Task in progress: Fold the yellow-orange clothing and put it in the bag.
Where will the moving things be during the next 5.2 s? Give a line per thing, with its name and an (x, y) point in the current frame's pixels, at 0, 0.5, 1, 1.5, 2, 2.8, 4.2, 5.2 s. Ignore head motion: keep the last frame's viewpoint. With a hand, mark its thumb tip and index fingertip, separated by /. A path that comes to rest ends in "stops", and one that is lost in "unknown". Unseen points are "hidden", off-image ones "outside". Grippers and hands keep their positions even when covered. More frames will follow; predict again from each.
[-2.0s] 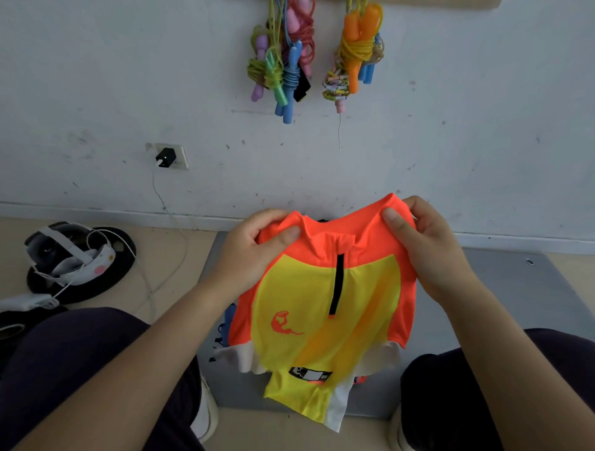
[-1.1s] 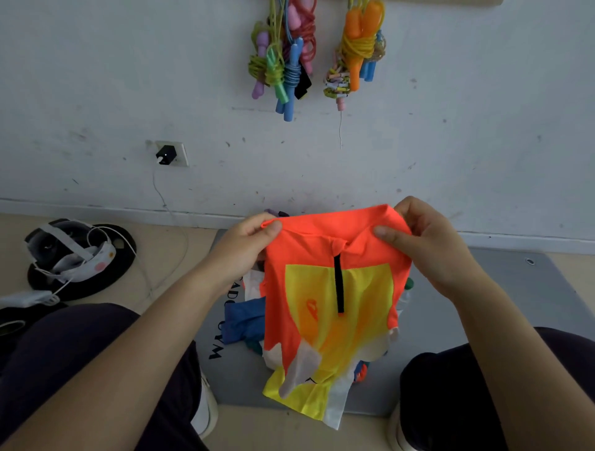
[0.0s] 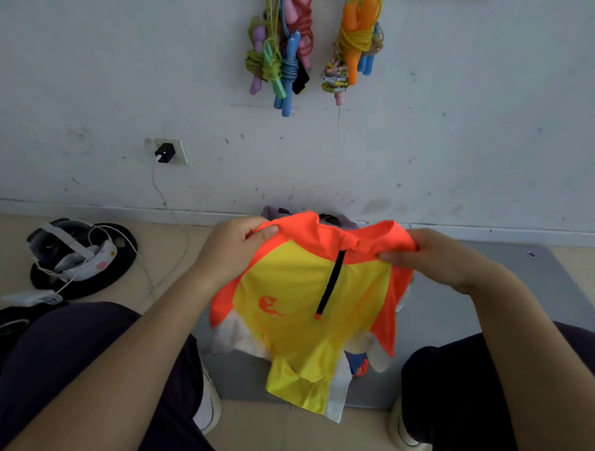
yellow and orange zip shirt: (314, 314) (318, 304) (324, 305) (323, 308) (318, 316) (309, 317) (307, 319) (301, 357)
left hand: (275, 225)/(272, 238) (251, 212)/(246, 212) (257, 229)/(251, 228) (252, 221)/(249, 221) (261, 223)/(246, 233) (252, 256)/(239, 261) (271, 261)/(258, 265) (248, 338)/(239, 350)
right hand: (377, 258)/(376, 256) (397, 230)/(382, 236) (401, 218)/(399, 225) (398, 224)/(400, 226) (377, 245)/(401, 258) (396, 270)/(411, 274) (351, 262)/(360, 263) (356, 333)/(367, 346)

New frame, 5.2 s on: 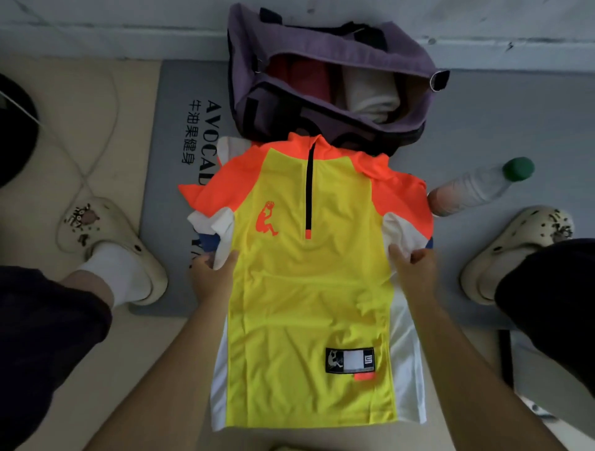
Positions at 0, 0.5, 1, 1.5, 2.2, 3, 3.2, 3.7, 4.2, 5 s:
yellow and orange zip shirt: (311, 279) (312, 284) (310, 275) (309, 274) (316, 280) (311, 285) (311, 287) (313, 280) (316, 90) (318, 276)
left hand: (236, 253)/(223, 270) (229, 252)/(242, 258) (184, 234)/(192, 237) (185, 242)/(190, 231) (193, 215)/(197, 222) (284, 231)/(272, 227) (285, 239)/(268, 241) (245, 201)/(211, 216) (192, 108)/(149, 109) (278, 256)/(266, 246)
right hand: (392, 245)/(408, 267) (398, 248)/(402, 260) (444, 226)/(439, 226) (443, 236)/(442, 225) (441, 221)/(436, 223) (362, 240)/(377, 238) (363, 245)/(377, 249) (405, 206)/(436, 217) (495, 125)/(570, 148) (379, 261)/(386, 250)

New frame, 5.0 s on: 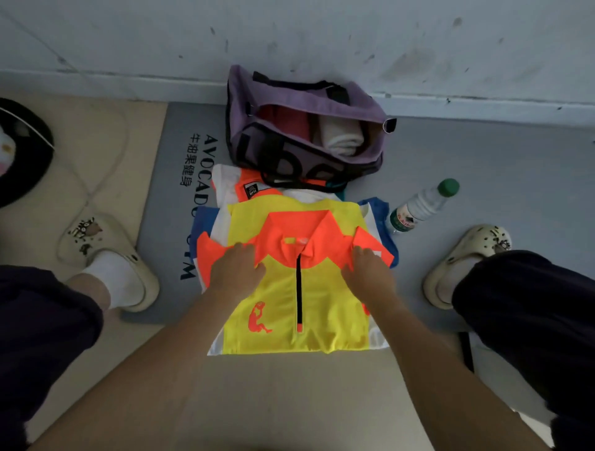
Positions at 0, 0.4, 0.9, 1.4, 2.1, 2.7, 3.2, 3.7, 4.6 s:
yellow and orange zip shirt: (297, 279) (297, 276) (298, 274) (297, 268) (296, 268) (294, 263) (291, 261) (291, 263) (288, 265)
left hand: (262, 261)/(252, 254) (273, 262)/(270, 227) (261, 240)/(252, 248) (250, 222)/(248, 226) (332, 271)/(328, 241) (316, 274)/(317, 274) (310, 275)/(303, 261) (299, 268)/(293, 282) (232, 262)/(222, 243)
right hand: (349, 265)/(356, 256) (402, 260)/(406, 253) (336, 239)/(344, 242) (340, 221)/(343, 224) (398, 253)/(400, 255) (364, 246)/(359, 244) (359, 240)/(358, 235) (360, 243)/(375, 236) (284, 269)/(294, 232)

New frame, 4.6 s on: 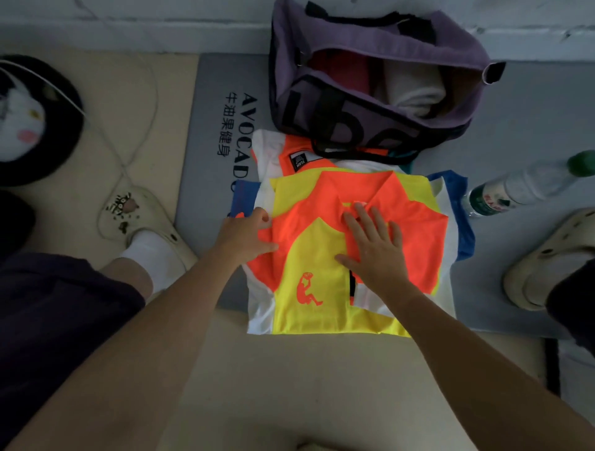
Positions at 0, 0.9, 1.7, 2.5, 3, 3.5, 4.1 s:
left hand: (278, 247)/(266, 224) (307, 238)/(314, 242) (285, 227)/(280, 217) (285, 278)/(272, 294) (276, 295)/(272, 291) (377, 306)/(368, 261) (396, 315)/(403, 280)
right hand: (337, 257)/(350, 214) (324, 249)/(329, 272) (343, 253)/(349, 263) (326, 267)/(340, 280) (339, 287)/(347, 294) (421, 303)/(452, 311) (446, 309)/(440, 328)

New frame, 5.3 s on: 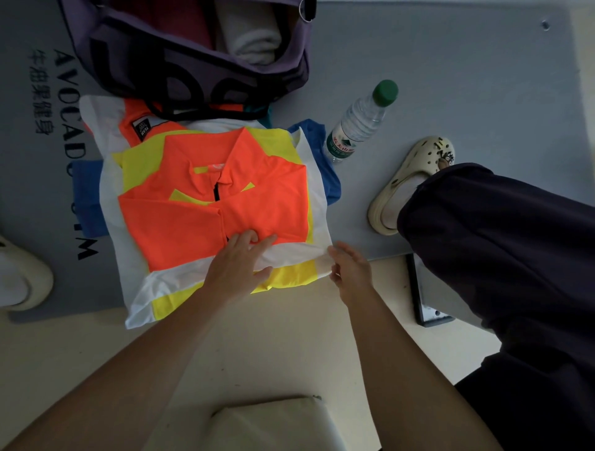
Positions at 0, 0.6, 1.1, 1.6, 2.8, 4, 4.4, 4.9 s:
yellow and orange zip shirt: (218, 219) (219, 219) (212, 223) (207, 222) (160, 231) (191, 210) (206, 212) (210, 211)
left hand: (270, 268)/(273, 236) (274, 267)/(273, 233) (315, 240)/(304, 232) (278, 236)/(277, 241) (147, 255)/(132, 254) (167, 198)/(159, 202) (216, 208)/(195, 170) (208, 207)/(189, 170)
right hand: (327, 250)/(333, 246) (311, 248)/(326, 261) (303, 249)/(293, 246) (294, 169)/(305, 196) (185, 189)/(195, 191) (203, 180)/(216, 173) (248, 226)/(260, 222) (277, 187)/(286, 188)

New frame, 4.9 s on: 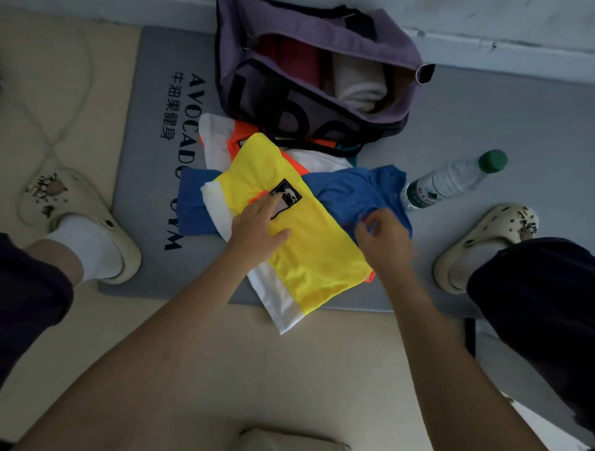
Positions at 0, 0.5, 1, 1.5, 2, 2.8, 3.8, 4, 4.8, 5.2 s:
yellow and orange zip shirt: (288, 232) (273, 231) (270, 231) (275, 229) (272, 232) (258, 214) (233, 212) (229, 212) (260, 203) (307, 203)
left hand: (288, 229)/(279, 192) (212, 215)/(189, 208) (261, 246)/(256, 261) (253, 251)/(250, 243) (241, 243)/(244, 240) (214, 212)/(192, 189) (185, 196)/(192, 194) (181, 200)/(186, 194) (204, 190)/(202, 183) (267, 156)/(260, 147)
right hand: (359, 226)/(368, 228) (283, 191)/(295, 174) (299, 214)/(321, 205) (303, 207)/(320, 212) (301, 207)/(306, 209) (304, 191)/(309, 175) (261, 212)/(291, 180) (261, 216)/(276, 180) (291, 198)/(296, 177) (353, 154)/(355, 151)

